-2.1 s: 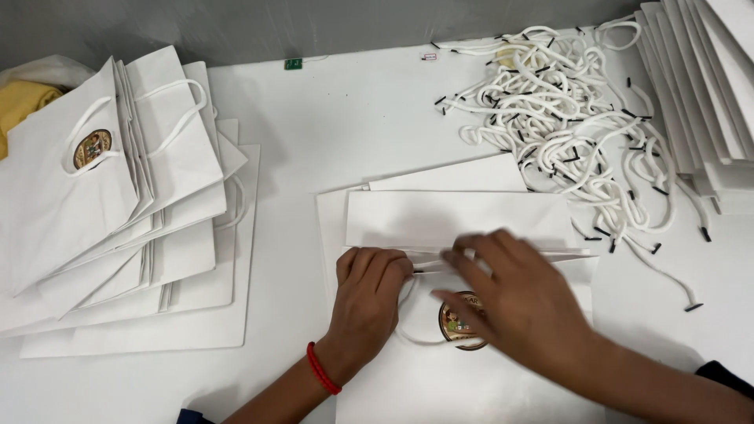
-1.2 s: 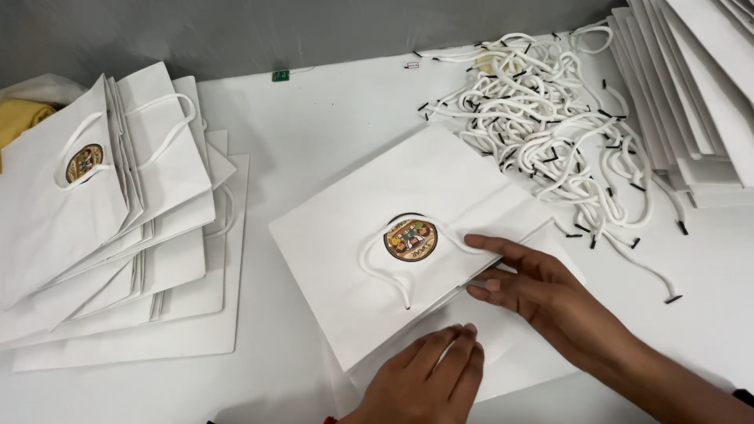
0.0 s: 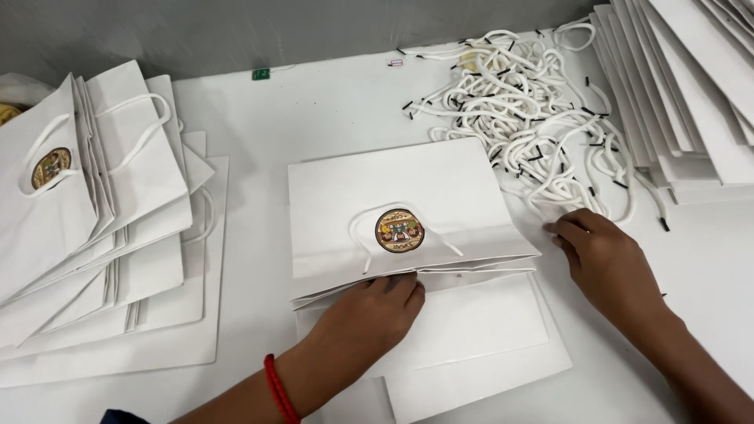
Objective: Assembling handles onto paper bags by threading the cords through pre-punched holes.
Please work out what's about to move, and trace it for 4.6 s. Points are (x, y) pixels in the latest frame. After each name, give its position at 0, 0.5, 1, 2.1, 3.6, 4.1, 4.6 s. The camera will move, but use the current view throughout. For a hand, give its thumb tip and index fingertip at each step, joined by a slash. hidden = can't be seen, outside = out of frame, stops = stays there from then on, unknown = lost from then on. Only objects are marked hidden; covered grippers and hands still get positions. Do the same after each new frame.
white paper bag with round logo: (403, 224) (401, 213) (403, 227) (404, 228) (410, 240) (410, 240) (411, 231)
white cord with black tips: (544, 206) (536, 239) (522, 248) (494, 274) (502, 373) (490, 322) (417, 321)
left hand: (386, 312)/(409, 287) (406, 279)/(416, 259) (422, 278)/(425, 270) (437, 289)/(440, 283) (490, 407)/(481, 368) (423, 375)/(427, 341) (369, 333)/(371, 305)
right hand: (559, 242)/(553, 229) (537, 265)/(537, 257) (470, 283)/(485, 281) (473, 291)/(469, 275) (526, 389)/(531, 368) (606, 298)/(588, 286) (437, 376)/(433, 363)

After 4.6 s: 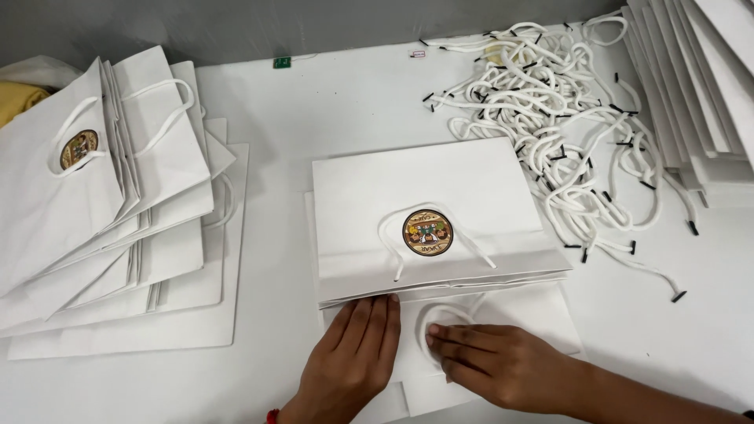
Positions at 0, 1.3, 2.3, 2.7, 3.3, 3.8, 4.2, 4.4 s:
white paper bag with round logo: (430, 224) (446, 216) (445, 216) (448, 215) (452, 220) (452, 219) (452, 229) (441, 237)
white cord with black tips: (434, 316) (511, 271) (419, 283) (416, 288) (452, 316) (519, 337) (438, 374) (426, 387)
left hand: (385, 325)/(388, 297) (395, 281)/(406, 270) (418, 291)/(405, 285) (415, 290)/(402, 298) (404, 290)/(408, 283) (405, 298)/(404, 292) (342, 279)/(336, 274) (347, 302)/(337, 306)
right hand: (453, 371)/(449, 358) (415, 296)/(410, 289) (433, 286)/(431, 279) (426, 296)/(429, 285) (452, 331)/(428, 305) (432, 384)/(417, 356) (570, 287)/(589, 257) (562, 286)/(575, 254)

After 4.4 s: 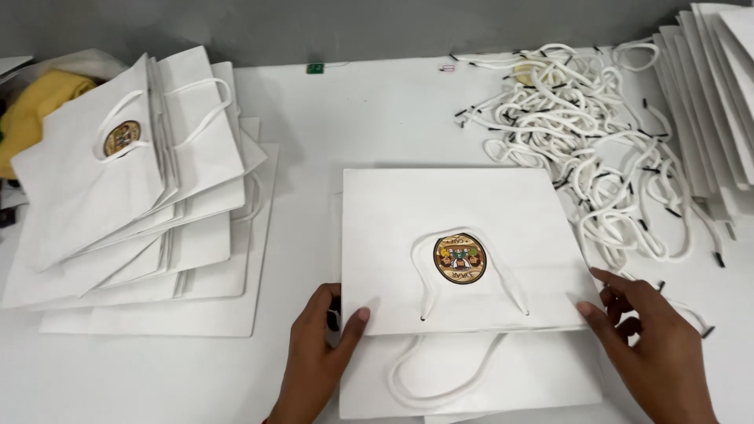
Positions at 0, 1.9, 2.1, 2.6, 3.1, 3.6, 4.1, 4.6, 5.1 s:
white paper bag with round logo: (462, 250) outside stops
white paper bag with round logo: (465, 371) (458, 300) (460, 302) (460, 310) (463, 318) (466, 319) stops
white cord with black tips: hidden hidden hidden (620, 252) (586, 255) (509, 263) (495, 261) (511, 265) (523, 282)
left hand: (364, 307)/(353, 310) (450, 243)/(465, 211) (452, 248)/(474, 218) (479, 275)/(476, 227) (485, 283)/(487, 246) (479, 273)/(479, 254) (477, 273)/(479, 255) (470, 285)/(490, 270) (472, 285)/(490, 276)

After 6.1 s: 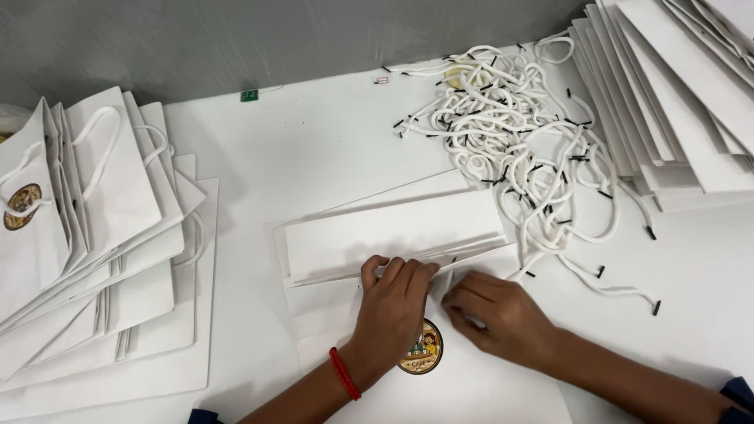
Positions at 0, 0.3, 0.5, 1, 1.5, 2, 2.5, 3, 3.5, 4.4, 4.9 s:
white paper bag with round logo: (422, 332) (419, 328) (419, 328) (421, 326) (419, 330) (445, 333) (448, 333) (452, 334) (449, 335) (450, 341) (449, 342)
white cord with black tips: (450, 283) (472, 326) (486, 323) (508, 302) (435, 299) (442, 287) (442, 291) (464, 315) (462, 317) (480, 300) (413, 304)
left hand: (421, 288)/(435, 267) (438, 301)/(459, 268) (471, 345)/(492, 297) (446, 356)/(458, 312) (359, 297)/(364, 274) (382, 290)/(391, 278) (381, 300)/(392, 281) (403, 294)/(395, 283) (401, 293)/(396, 295) (389, 292)/(386, 295) (390, 296)/(391, 293)
right hand: (452, 315)/(451, 307) (473, 338)/(463, 318) (518, 329)/(505, 307) (585, 241)/(575, 228) (421, 319)/(412, 311) (408, 300)/(398, 290) (398, 297)/(395, 288) (409, 293)/(406, 286) (406, 286)/(393, 283) (413, 329)/(418, 326) (422, 307)/(429, 279)

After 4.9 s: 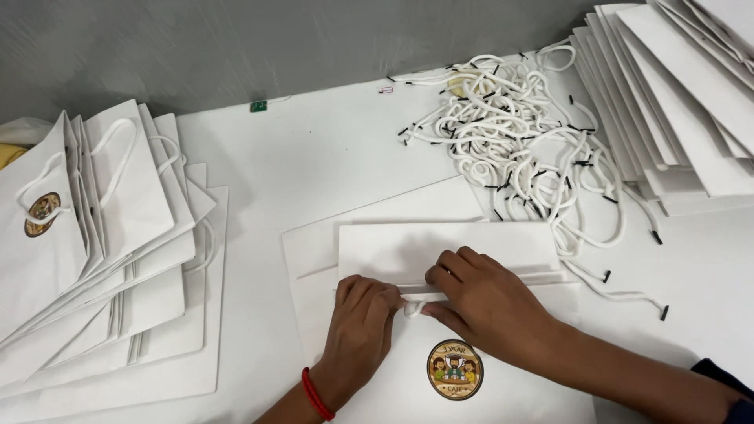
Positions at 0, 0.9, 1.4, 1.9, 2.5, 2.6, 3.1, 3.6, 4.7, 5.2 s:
white paper bag with round logo: (455, 347) (455, 363) (457, 368) (473, 336) (451, 274) (442, 273) (440, 260) (444, 261) (445, 254) (438, 252)
white cord with black tips: (418, 310) (461, 339) (463, 344) (507, 337) (472, 299) (455, 294) (436, 283) (486, 273) hidden hidden
white cord with black tips: (619, 296) (619, 296) (619, 296) (619, 296) (619, 296) (619, 296) (619, 296) (619, 296) (616, 300) (569, 269)
left hand: (395, 302)/(397, 299) (402, 318)/(407, 315) (410, 330)/(413, 319) (359, 296)/(343, 272) (292, 276)/(298, 251) (280, 293)/(286, 256) (426, 342)/(431, 299) (413, 343)/(433, 325) (478, 276)/(447, 271) (478, 282)/(446, 272)
right hand: (427, 312)/(434, 285) (454, 339)/(464, 310) (454, 339)/(465, 313) (497, 307)/(480, 264) (558, 321)/(537, 269) (555, 348)/(525, 273) (518, 393)/(493, 298) (526, 315)/(506, 295) (656, 318)/(666, 311) (584, 297)/(579, 285)

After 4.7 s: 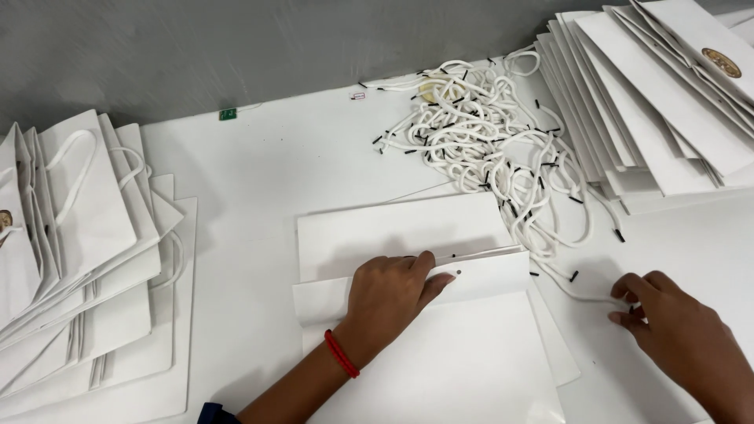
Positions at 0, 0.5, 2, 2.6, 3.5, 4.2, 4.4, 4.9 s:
white paper bag with round logo: (418, 259) (410, 257) (398, 256) (400, 254) (401, 253) (413, 265) stops
white cord with black tips: (580, 296) (524, 269) (443, 287) (472, 280) (451, 296) (528, 407) (537, 377) (387, 371)
left hand: (450, 279)/(420, 276) (449, 285)/(418, 277) (442, 295)/(426, 293) (437, 289)/(427, 295) (430, 281)/(424, 289) (484, 416)/(496, 393) (436, 406)/(454, 391) (366, 372)/(374, 344)
right hand: (616, 310)/(625, 303) (548, 295)/(543, 283) (460, 293)/(453, 279) (460, 291)/(455, 277) (468, 320)/(473, 312) (590, 382)/(586, 345) (644, 344)/(651, 343) (438, 413)/(427, 392)

